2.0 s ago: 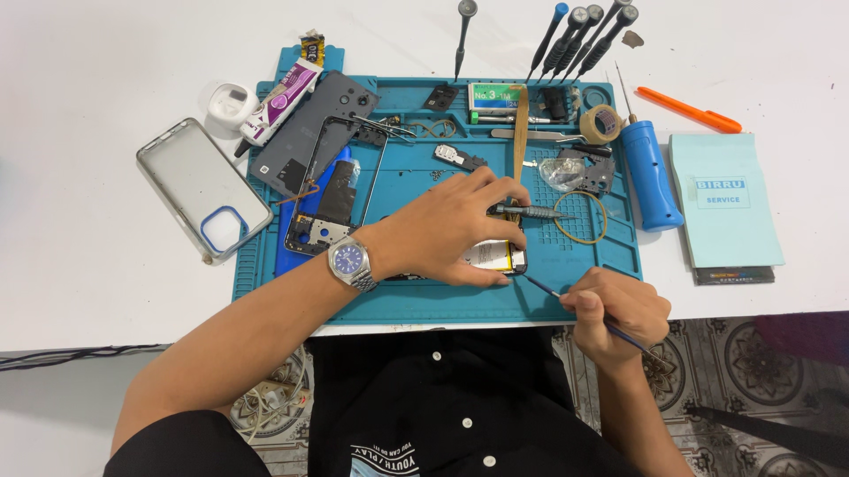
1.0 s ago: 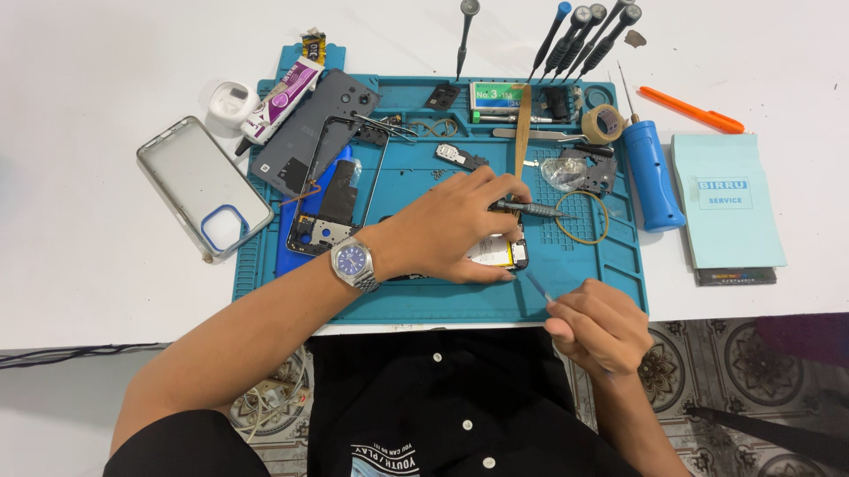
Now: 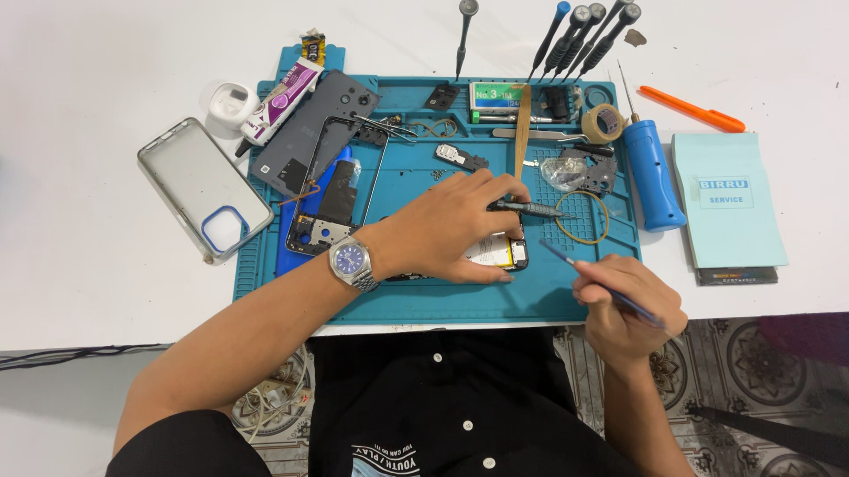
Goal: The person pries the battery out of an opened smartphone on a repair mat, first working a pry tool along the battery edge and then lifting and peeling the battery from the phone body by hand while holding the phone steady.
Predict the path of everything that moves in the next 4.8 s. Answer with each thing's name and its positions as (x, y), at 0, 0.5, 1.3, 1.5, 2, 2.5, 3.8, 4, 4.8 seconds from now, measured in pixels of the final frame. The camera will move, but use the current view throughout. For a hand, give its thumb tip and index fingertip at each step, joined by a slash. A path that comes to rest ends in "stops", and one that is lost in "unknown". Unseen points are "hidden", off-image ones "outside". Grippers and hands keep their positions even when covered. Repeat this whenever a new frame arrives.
dark blue pry tool: (604, 285) (599, 291) (589, 264) (582, 254) (564, 267) (550, 334) (593, 304) (591, 304) (562, 257)
right hand: (579, 281)/(583, 259) (574, 292)/(563, 283) (568, 258)/(559, 267) (562, 250)/(554, 260) (535, 261)/(542, 271) (513, 323)/(524, 301) (567, 289)/(554, 286) (567, 289)/(554, 286) (541, 258)/(540, 263)

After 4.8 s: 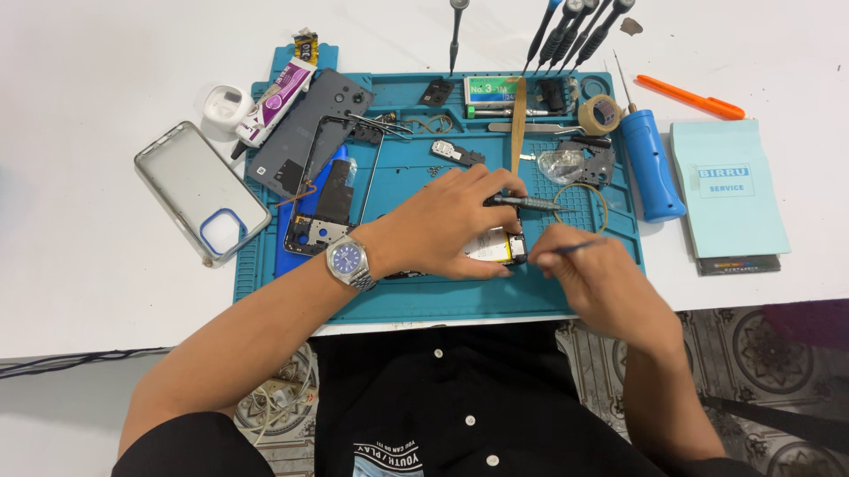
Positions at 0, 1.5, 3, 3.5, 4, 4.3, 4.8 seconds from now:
dark blue pry tool: (562, 250) (599, 266) (600, 265) (609, 223) (595, 224) stops
left hand: (503, 278)/(505, 233) (503, 279)/(507, 229) (505, 279)/(517, 214) (501, 280)/(516, 219) (501, 296)/(523, 221) (502, 294)/(515, 228) (493, 312)/(517, 232)
right hand: (542, 252)/(540, 258) (563, 253)/(561, 246) (567, 247)/(561, 242) (579, 217)/(569, 218) (571, 223)/(557, 230) stops

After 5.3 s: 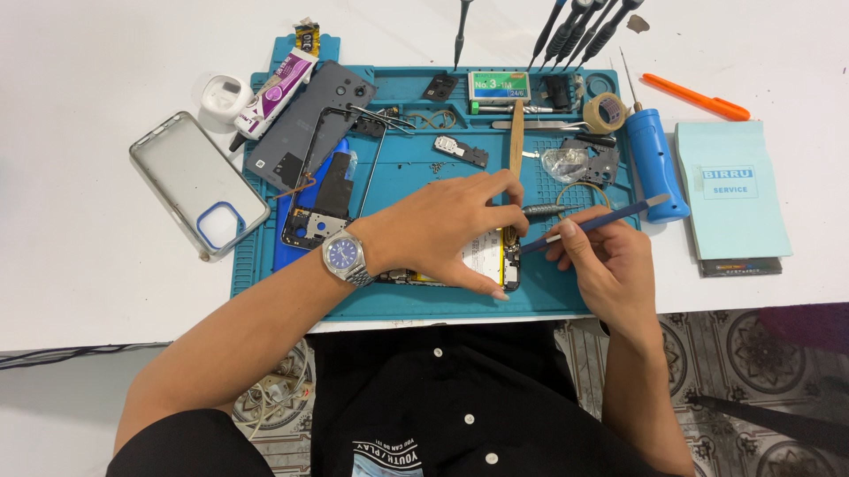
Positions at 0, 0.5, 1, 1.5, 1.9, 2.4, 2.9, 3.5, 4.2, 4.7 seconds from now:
dark blue pry tool: (593, 224) (596, 228) (593, 230) (591, 222) (590, 223) (591, 222) (599, 221) (610, 225) (620, 224) (623, 226)
left hand: (499, 303)/(513, 236) (499, 304)/(512, 236) (498, 304)/(509, 244) (499, 304)/(509, 241) (500, 305)/(510, 244) (499, 304)/(512, 245) (497, 305)/(510, 247) (500, 286)/(507, 262) (506, 292)/(503, 198) (501, 293)/(468, 223)
right hand: (565, 225)/(557, 231) (560, 226)/(558, 233) (560, 227)/(552, 238) (565, 221)/(553, 233) (566, 220)/(553, 237) (567, 218)/(552, 238) (581, 218)/(567, 232) (594, 215)/(578, 232) (602, 216)/(585, 231) (605, 216)/(587, 231)

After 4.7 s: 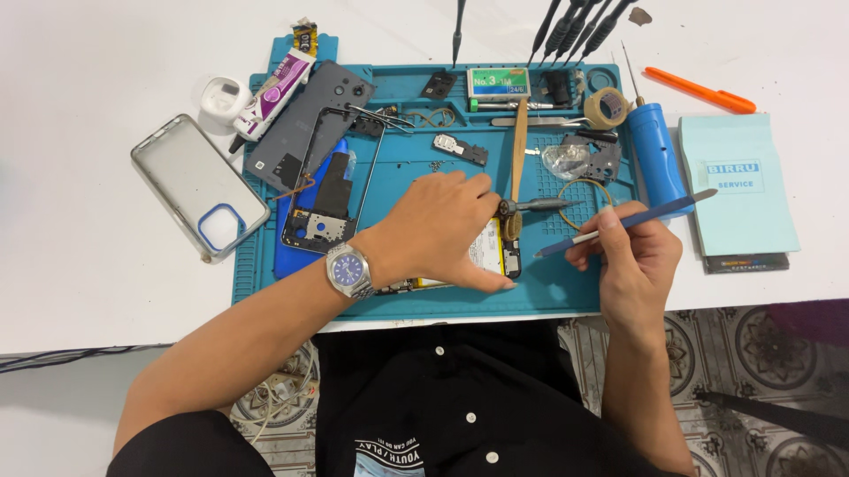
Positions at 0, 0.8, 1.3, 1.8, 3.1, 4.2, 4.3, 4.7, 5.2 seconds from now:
opened smartphone with battery: (447, 252) (447, 249) (464, 245) (457, 262) (453, 256) (450, 265) stops
dark blue pry tool: (626, 223) (622, 226) (627, 226) (649, 248) (604, 267) (591, 271) (583, 273) (575, 272) (487, 227)
wooden-handled brush: (517, 166) (517, 166) (517, 166) (517, 166) (517, 166) (517, 166) (495, 164) (481, 162) (479, 154)
silver metal screwdriver: (535, 205) (535, 205) (535, 205) (535, 205) (535, 205) (535, 205) (535, 205) (515, 188) (516, 166)
left hand: (504, 291)/(470, 221) (466, 312)/(471, 230) (502, 304)/(502, 212) (502, 306)/(509, 221) (504, 294)/(500, 209) (497, 327)/(500, 228) (491, 332)/(495, 229) (493, 333)/(484, 225) (477, 219)/(482, 207)
right hand: (608, 212)/(590, 228) (605, 216)/(586, 233) (610, 215)/(592, 229) (627, 235)/(609, 246) (564, 253)/(561, 259) (548, 283)/(549, 268) (539, 290)/(540, 271) (530, 289)/(536, 269) (486, 270)/(500, 254)

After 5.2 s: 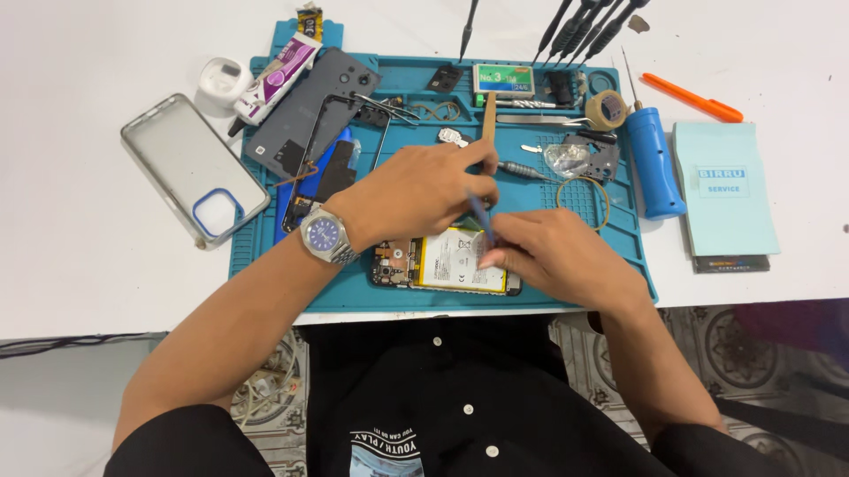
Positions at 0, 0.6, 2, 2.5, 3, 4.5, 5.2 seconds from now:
opened smartphone with battery: (447, 260) (457, 258) (465, 222) (459, 233) (457, 234) (459, 237) (458, 229)
dark blue pry tool: (484, 223) (511, 210) (544, 227) (495, 199) (497, 200) (494, 188) (477, 178)
left hand: (474, 215)/(479, 203) (497, 212)/(490, 193) (457, 157)/(501, 140) (444, 169)/(498, 151) (446, 178)/(496, 149) (447, 182)/(499, 154) (450, 169)/(488, 146)
right hand: (482, 265)/(496, 250) (506, 246)/(518, 248) (547, 254)/(539, 187) (501, 216)/(494, 195) (502, 216)/(492, 188) (503, 216)/(493, 179) (482, 213)/(486, 170)

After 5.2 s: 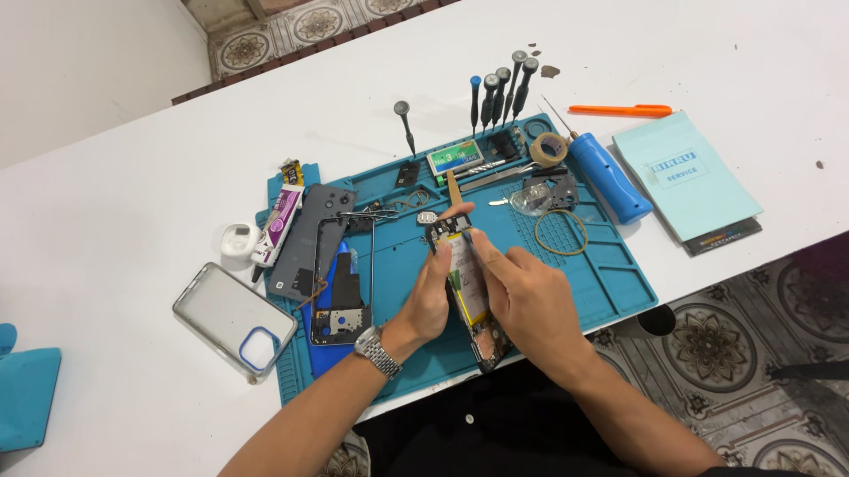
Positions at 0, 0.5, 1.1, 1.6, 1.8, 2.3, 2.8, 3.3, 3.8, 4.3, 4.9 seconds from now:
opened smartphone with battery: (470, 289) (468, 296) (477, 311) (479, 312) (479, 314) (483, 316) (487, 318) (488, 318) (489, 317) (487, 317) (468, 318)
dark blue pry tool: (470, 238) (529, 211) (559, 323) (543, 305) (544, 310) (538, 315) (527, 321) (510, 306) (509, 306) (536, 314) (546, 322)
left hand: (441, 242)/(470, 208) (429, 221)/(505, 217) (448, 236)/(514, 233) (455, 242)/(507, 232) (456, 246)/(504, 247) (466, 258)/(506, 248) (468, 262)/(505, 247) (469, 252)/(499, 250) (470, 251)/(498, 251) (463, 246)/(501, 252) (467, 242)/(527, 244)
right hand: (486, 267)/(474, 229) (528, 235)/(521, 201) (515, 302)/(519, 280) (510, 287)/(511, 267) (510, 292)/(510, 274) (507, 292)/(507, 275) (503, 292)/(503, 266) (502, 290)/(497, 260) (500, 290)/(498, 259) (514, 287)/(505, 260) (517, 298)/(508, 276)

